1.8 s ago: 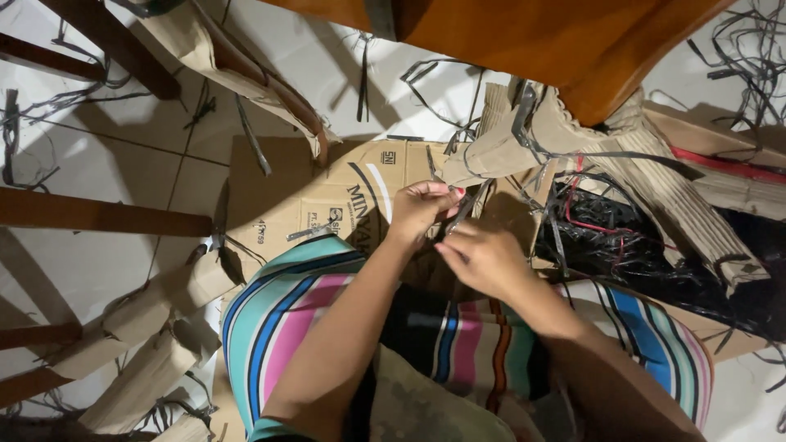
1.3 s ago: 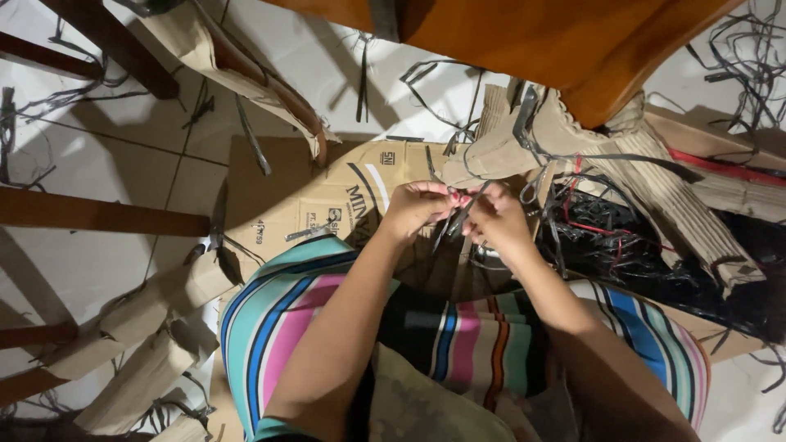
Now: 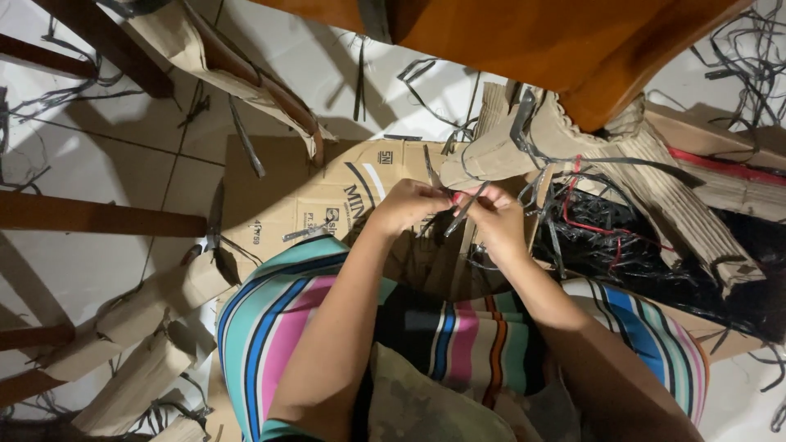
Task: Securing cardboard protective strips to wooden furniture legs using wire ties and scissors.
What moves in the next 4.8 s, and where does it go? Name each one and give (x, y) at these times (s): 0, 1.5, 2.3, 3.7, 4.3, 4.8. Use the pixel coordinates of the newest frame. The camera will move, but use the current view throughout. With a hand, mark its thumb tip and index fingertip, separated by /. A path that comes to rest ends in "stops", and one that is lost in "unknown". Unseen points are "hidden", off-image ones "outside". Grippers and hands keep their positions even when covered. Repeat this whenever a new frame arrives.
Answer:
black plastic tie strip: (459, 209) (459, 203) (459, 198) (450, 190) hidden hidden
left hand: (453, 205)/(445, 202) (434, 192)/(430, 187) (427, 177)/(424, 171) (400, 282)/(394, 281) (349, 394)/(354, 379) outside
right hand: (458, 195)/(464, 192) (476, 190)/(484, 195) (481, 197)/(481, 192) (442, 285)/(453, 292) (421, 326)/(414, 306) (330, 386)/(320, 369)

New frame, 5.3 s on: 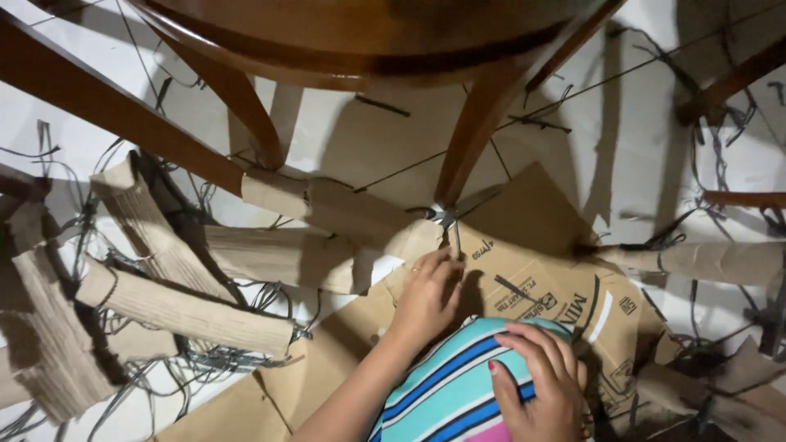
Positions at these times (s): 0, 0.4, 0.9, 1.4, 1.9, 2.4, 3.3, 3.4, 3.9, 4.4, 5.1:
metal scissors with black handles: (447, 216) (447, 216) (441, 242) (464, 245) (573, 333) (692, 382) outside outside (695, 440) (707, 419) (723, 421)
black plastic tie strip: hidden hidden hidden hidden hidden hidden (728, 376) (725, 375) (740, 379) (730, 379) (751, 381)
left hand: (458, 288)/(460, 267) (436, 251)/(428, 217) (439, 249)/(423, 239) (474, 269)/(476, 255) (661, 369)/(675, 346) (776, 431)/outside (729, 394)/(697, 365) (736, 396)/(700, 370) (722, 388)/(702, 382) (686, 375)/(695, 369) (695, 375)/(714, 372)
right hand: (493, 373)/(498, 342) (499, 364)/(501, 332) (501, 359)/(504, 329) (506, 358)/(511, 331) (529, 411)/(566, 393) unknown

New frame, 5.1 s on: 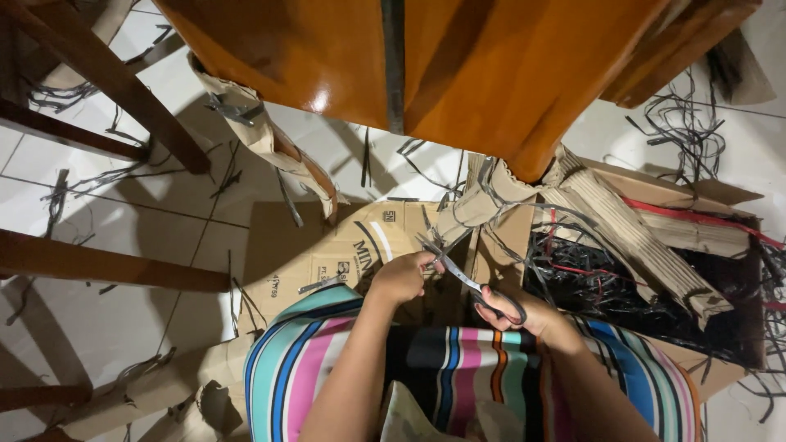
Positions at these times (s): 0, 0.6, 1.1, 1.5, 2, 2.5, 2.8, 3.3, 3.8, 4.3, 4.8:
metal scissors with black handles: (467, 281) (460, 281) (414, 287) stops
wooden side table with cardboard-covered top: (411, 68) (411, 68) (411, 68) (411, 68) (411, 68) (411, 68) (411, 68) (426, 36) (409, 38) (379, 19) (322, 6)
black plastic tie strip: (437, 258) (434, 262) (394, 232) (429, 250) (437, 256) (450, 250) (450, 258) (446, 266) (448, 265) (412, 264) (393, 262)
left hand: (420, 280)/(435, 262) (413, 278)/(432, 270) (387, 217)/(399, 214) (413, 218)/(415, 214) (398, 220)/(404, 210) (430, 241)/(434, 225) (453, 267)/(437, 239) (458, 264)/(432, 238) (463, 260)/(447, 234) (438, 254)/(432, 239) (407, 260)/(394, 233)
right hand: (478, 286)/(487, 320) (477, 287)/(481, 317) (460, 309)/(460, 290) (454, 290)/(439, 289) (467, 288)/(461, 300) (474, 266)/(478, 245) (462, 262)/(463, 248) (455, 257)/(453, 247) (456, 270)/(456, 261) (423, 268)/(427, 259) (399, 275)/(405, 266)

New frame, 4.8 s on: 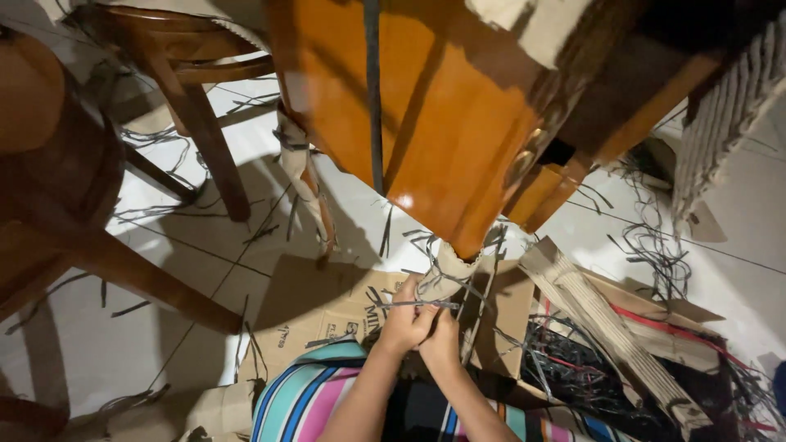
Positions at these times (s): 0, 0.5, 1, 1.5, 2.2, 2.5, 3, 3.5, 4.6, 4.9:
wooden side table with cardboard-covered top: (454, 104) (443, 94) (346, 112) (291, 123) (297, 120) (389, 115) (384, 125) (341, 117) (385, 112) (380, 101)
black plastic tie strip: (420, 303) (391, 308) (345, 303) hidden hidden hidden (406, 267) (307, 303) (307, 276) (301, 256)
left hand: (434, 304)/(425, 277) (412, 310)/(398, 277) (361, 308)/(358, 275) (327, 294)/(319, 294) (472, 333)/(426, 284) (492, 324)/(456, 274) (461, 315)/(415, 283) (334, 299)/(284, 289) (316, 262)/(287, 245) (307, 250)/(277, 225)
right hand: (421, 318)/(427, 311) (405, 317)/(404, 313) (359, 310)/(363, 307) (329, 310)/(325, 311) (429, 305)/(435, 282) (470, 245)/(490, 228) (468, 241)/(461, 237) (443, 266)/(453, 260) (435, 283)/(449, 277) (436, 295)/(444, 289)

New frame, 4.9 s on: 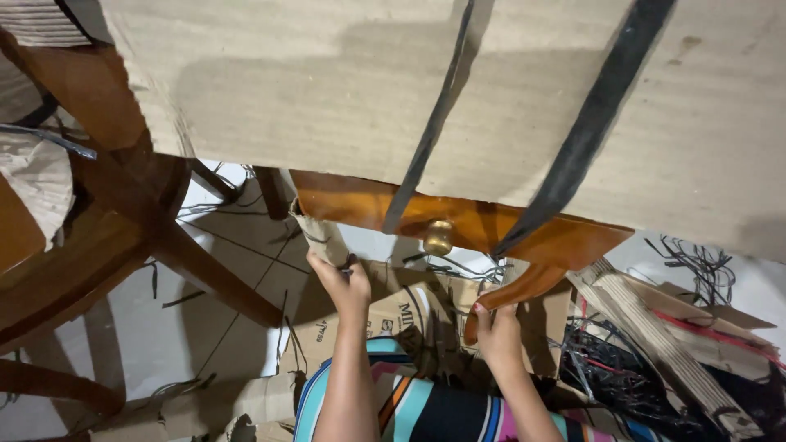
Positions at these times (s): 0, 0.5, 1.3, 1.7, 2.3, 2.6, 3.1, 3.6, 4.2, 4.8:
wooden side table with cardboard-covered top: (461, 123) (470, 119) (596, 161) stops
corrugated cardboard strip: (529, 312) (529, 312) (529, 312) (531, 327) (536, 356) (566, 344) (546, 363) (600, 336) (563, 309) (593, 305)
black plastic tie strip: (345, 271) hidden hidden hidden hidden hidden hidden hidden (476, 306) (468, 300)
left hand: (351, 265)/(321, 240) (392, 267)/(332, 253) (546, 384)/(541, 352) (509, 381)/(503, 371) (548, 337)/(528, 352) (558, 370)/(563, 316) (525, 360)/(522, 350) (530, 342)/(520, 332) (497, 311)/(487, 305) (491, 305)/(478, 304)
right hand: (480, 309)/(486, 302) (483, 309)/(493, 304) (570, 346)/(558, 334) (580, 342)/(572, 340) (554, 343)/(563, 323) (539, 350)/(563, 319) (520, 361)/(528, 335) (517, 349)/(526, 333) (511, 334)/(540, 304) (607, 330)/(616, 306)

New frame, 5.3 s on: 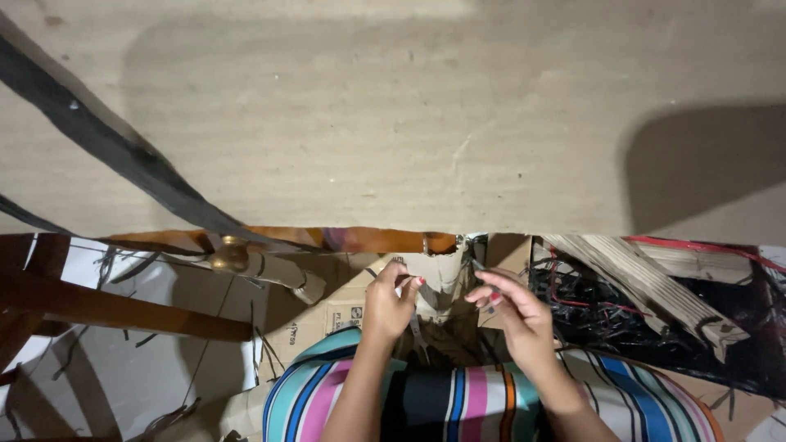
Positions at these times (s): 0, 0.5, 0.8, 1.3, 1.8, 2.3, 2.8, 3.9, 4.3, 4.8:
black plastic tie strip: (393, 282) (427, 311) (449, 320) (442, 313) (434, 305) (451, 312) (459, 309) (450, 292) (427, 315) (438, 314)
black plastic tie strip: (485, 280) (483, 270) (480, 279) (503, 276) (455, 320) (473, 306) (473, 305) (472, 299) (468, 316) (479, 322)
left hand: (417, 282)/(407, 277) (459, 307)/(452, 305) (474, 323)/(475, 316) (466, 344)/(470, 343) (447, 307)/(446, 295) (467, 317)/(464, 310) (461, 309)/(465, 304) (443, 290)/(444, 288) (396, 274)/(399, 273) (419, 300)/(417, 325)
right hand: (493, 296)/(482, 273) (499, 298)/(497, 279) (491, 302)/(489, 290) (496, 311)/(499, 308) (461, 335)/(461, 327) (479, 311)/(477, 294) (481, 306)/(481, 300) (510, 289)/(497, 289) (490, 327)/(487, 327) (528, 293)/(525, 304)

